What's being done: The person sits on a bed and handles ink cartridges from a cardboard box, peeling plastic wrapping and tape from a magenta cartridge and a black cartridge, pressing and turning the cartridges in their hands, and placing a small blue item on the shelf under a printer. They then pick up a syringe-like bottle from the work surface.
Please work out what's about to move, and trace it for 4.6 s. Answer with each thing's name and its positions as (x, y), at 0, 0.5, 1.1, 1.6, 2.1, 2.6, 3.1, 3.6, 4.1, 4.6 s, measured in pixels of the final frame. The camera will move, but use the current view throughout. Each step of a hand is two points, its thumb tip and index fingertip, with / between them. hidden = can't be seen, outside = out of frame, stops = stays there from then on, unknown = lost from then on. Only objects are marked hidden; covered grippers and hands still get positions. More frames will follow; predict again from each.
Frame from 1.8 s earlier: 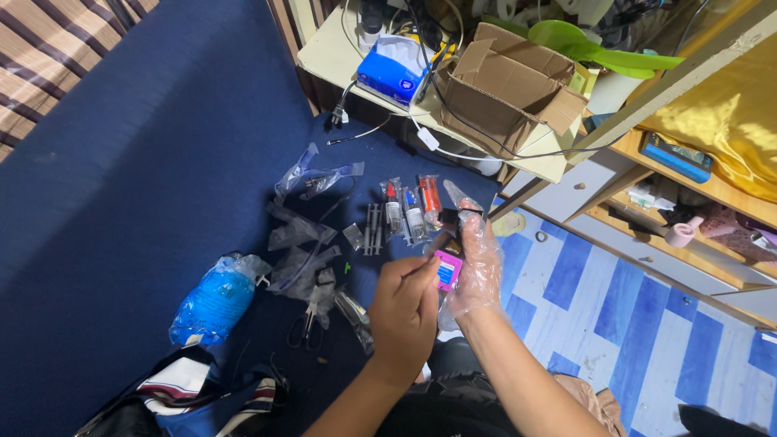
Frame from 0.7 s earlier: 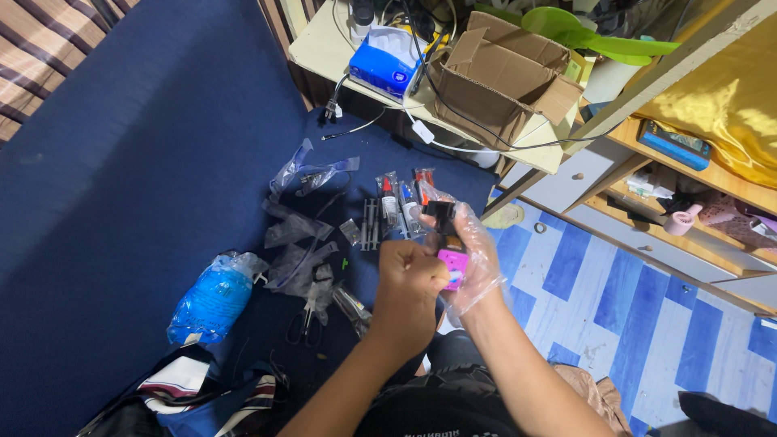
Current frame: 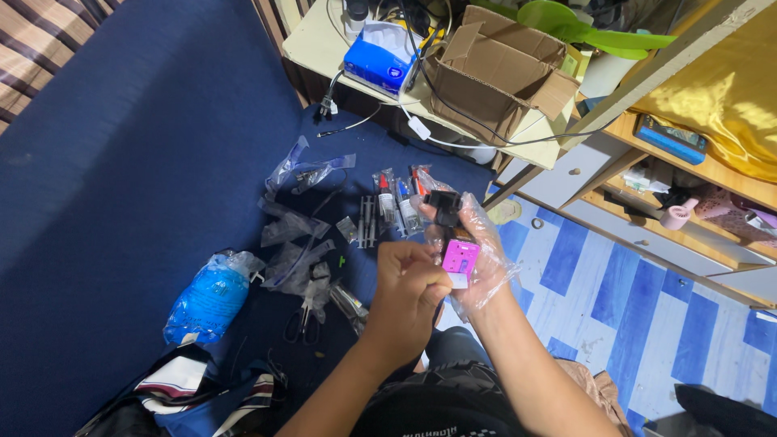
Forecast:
magenta-topped ink cartridge: (460, 254) (482, 243) (558, 208) (594, 143) (496, 192) (461, 210) (485, 202) (507, 200) (539, 198) (583, 209)
black cartridge clip: (444, 206) (473, 192) (544, 152) (574, 85) (460, 161) (428, 186) (457, 179) (459, 186) (505, 172) (544, 172)
small blue label sticker: (458, 280) (502, 102) outside outside stops
small green rubber pad: (341, 261) (341, 261) (341, 261) (341, 261) (341, 261) (341, 261) (374, 222) (431, 154) (524, 127) (595, 108)
left hand: (448, 285)/(446, 280) (459, 118)/(461, 125) outside outside (295, 204)/(298, 215) (327, 289)/(328, 284) (336, 273)/(332, 274) (430, 173)/(425, 159) (503, 157)/(518, 119) (559, 132)/(561, 104)
right hand: (471, 200)/(439, 197) (500, 182)/(455, 189) (578, 144)/(518, 155) (612, 67)/(561, 66) (482, 145)/(445, 153) (437, 167)/(410, 180) (453, 176)/(437, 187) (462, 222)/(441, 138) (506, 205)/(503, 88) (570, 200)/(541, 78)

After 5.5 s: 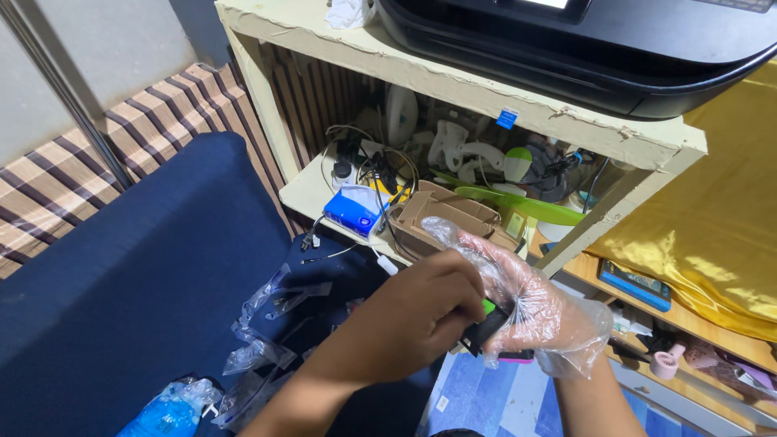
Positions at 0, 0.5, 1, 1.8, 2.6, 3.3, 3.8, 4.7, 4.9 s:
magenta-topped ink cartridge: (515, 356) (507, 349) (500, 340) (495, 325) (490, 320) (486, 301) (480, 307) (469, 307) (462, 281)
black cartridge clip: (484, 325) (481, 314) (470, 305) (469, 287) (465, 283) (456, 262) (449, 269) (446, 267) (444, 232)
small green rubber pad: (487, 307) (480, 303) (475, 301) (474, 285) (469, 269) (451, 250) (446, 263) (447, 259) (447, 221)
left hand: (471, 324)/(472, 317) (471, 321)/(461, 307) (465, 316)/(446, 285) (460, 298)/(456, 266) (466, 280)/(457, 270) (452, 240)/(445, 247) (452, 258)/(441, 254) (440, 256)/(431, 251) (380, 224)/(374, 228)
right hand: (490, 362)/(461, 239) (479, 348)/(466, 238) (477, 333)/(473, 230) (478, 316)/(474, 215) (469, 314)/(458, 213) (460, 291)/(453, 198) (453, 300)/(448, 197) (446, 288)/(442, 200) (457, 250)/(444, 196)

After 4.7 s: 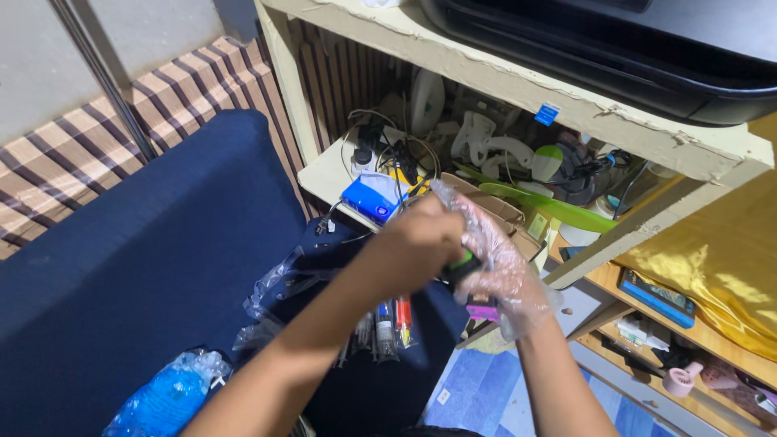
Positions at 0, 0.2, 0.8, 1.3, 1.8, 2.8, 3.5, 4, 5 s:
magenta-topped ink cartridge: (483, 308) (477, 281) (435, 278) (408, 271) (416, 276) (416, 279) (424, 271) (434, 268) (457, 263)
black cartridge clip: (461, 266) (461, 230) (435, 238) (440, 244) (440, 246) (438, 269) (443, 283) (463, 257) (518, 273)
small green rubber pad: (463, 257) (464, 219) hidden hidden (439, 248) hidden (449, 287) (470, 281) (510, 270)
left hand: (457, 254)/(448, 249) (397, 218)/(390, 223) (454, 298)/(419, 271) (415, 287)/(398, 271) (430, 298)/(405, 277) (419, 307)/(404, 279) (419, 299)/(425, 268) (433, 294)/(418, 261) (432, 273)/(453, 251)
right hand: (461, 287)/(460, 197) (474, 250)/(462, 192) (440, 237)/(435, 211) (455, 243)/(434, 231) (457, 257)/(435, 218) (438, 304)/(434, 237) (417, 321)/(460, 261) (466, 275)/(456, 230) (530, 287)/(499, 246)

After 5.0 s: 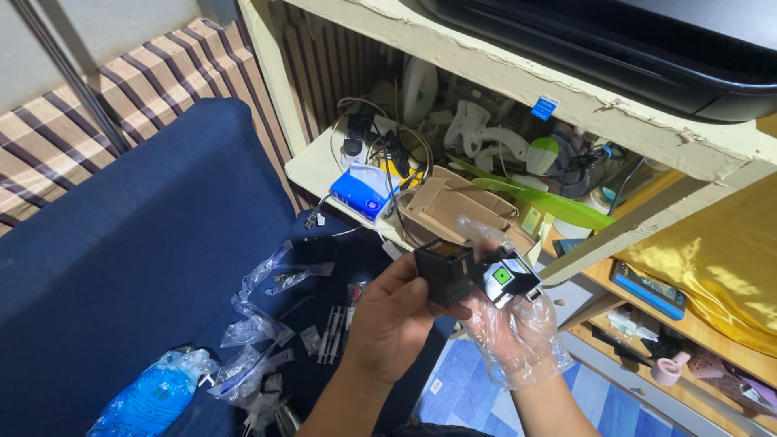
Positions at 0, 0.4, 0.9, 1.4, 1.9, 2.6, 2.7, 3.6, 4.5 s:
magenta-topped ink cartridge: (444, 269) (453, 279) (468, 305) (465, 305) (447, 300) (393, 330) (392, 343) (381, 362) (375, 365)
black cartridge clip: (510, 279) (512, 284) (501, 292) (491, 289) (480, 293) hidden hidden (378, 345) (386, 348)
left hand: (417, 280)/(441, 255) (437, 303)/(440, 257) (451, 329)/(442, 282) (447, 332)/(439, 282) (438, 333)/(427, 275) (399, 329)/(379, 323) (396, 343)/(376, 338) (271, 408)/(268, 409) (340, 367)/(337, 344)
right hand: (521, 295)/(491, 248) (521, 271)/(495, 252) (510, 257)/(495, 257) (489, 324)/(478, 262) (475, 331)/(473, 266) (421, 331)/(407, 333) (420, 344)/(406, 340) (394, 340)/(373, 345) (396, 340)/(372, 345)

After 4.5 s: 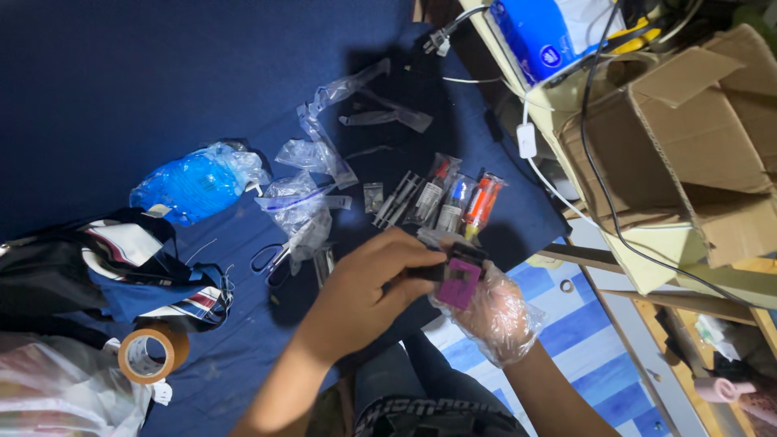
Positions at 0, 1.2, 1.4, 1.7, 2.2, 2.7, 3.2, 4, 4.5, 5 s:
magenta-topped ink cartridge: (459, 284) (475, 271) (474, 270) (465, 271) (458, 276) (473, 275) (482, 265) (470, 277) (512, 289) (615, 300)
black cartridge clip: (467, 255) (501, 250) (501, 252) (498, 257) (493, 261) (504, 264) (507, 255) (486, 252) (516, 258) (618, 268)
left hand: (430, 288)/(438, 255) (481, 294)/(465, 242) (480, 291)/(457, 242) (480, 290)/(452, 244) (485, 292)/(456, 252) (499, 298)/(470, 244) (505, 291)/(481, 238) (510, 284)/(471, 246) (562, 322)/(516, 242) (663, 348)/(685, 266)
right hand: (486, 254)/(451, 243) (518, 274)/(486, 234) (516, 276)/(488, 232) (514, 282)/(487, 236) (511, 281)/(485, 229) (537, 288)/(503, 226) (536, 278)/(506, 225) (527, 239)/(473, 221) (548, 251)/(502, 232) (645, 282)/(572, 245)

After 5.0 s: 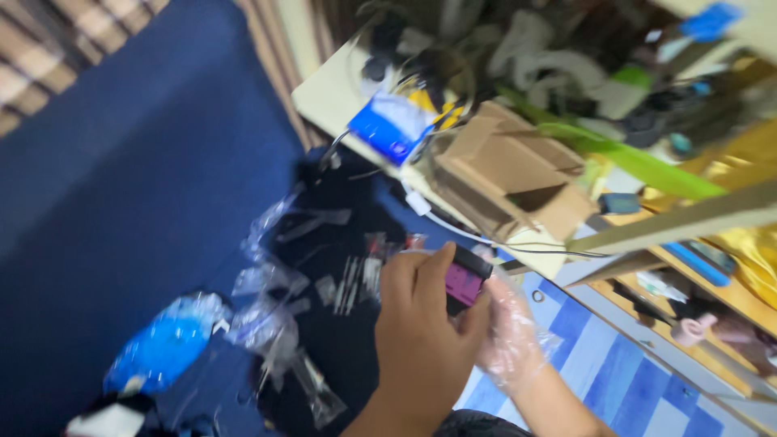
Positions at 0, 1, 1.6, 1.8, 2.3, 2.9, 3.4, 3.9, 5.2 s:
magenta-topped ink cartridge: (463, 283) (524, 297) (534, 318) (533, 312) (504, 276) (507, 272) (520, 298) (519, 282) (491, 259)
black cartridge clip: (474, 261) (537, 281) (562, 320) (561, 320) (522, 278) (552, 284) (564, 319) (552, 312) (501, 301)
left hand: (481, 298)/(448, 245) (533, 336)/(540, 277) (531, 343)/(553, 295) (526, 336)/(555, 292) (516, 340)/(527, 248) (511, 314)/(497, 239) (514, 326)/(520, 255) (519, 320)/(501, 259) (443, 256)/(483, 247)
right hand: (488, 262)/(444, 259) (563, 260)/(495, 251) (633, 311)/(514, 243) (609, 330)/(520, 244) (502, 311)/(519, 236) (493, 305)/(595, 241) (655, 298)/(549, 243) (608, 256)/(556, 251) (488, 350)/(577, 290)

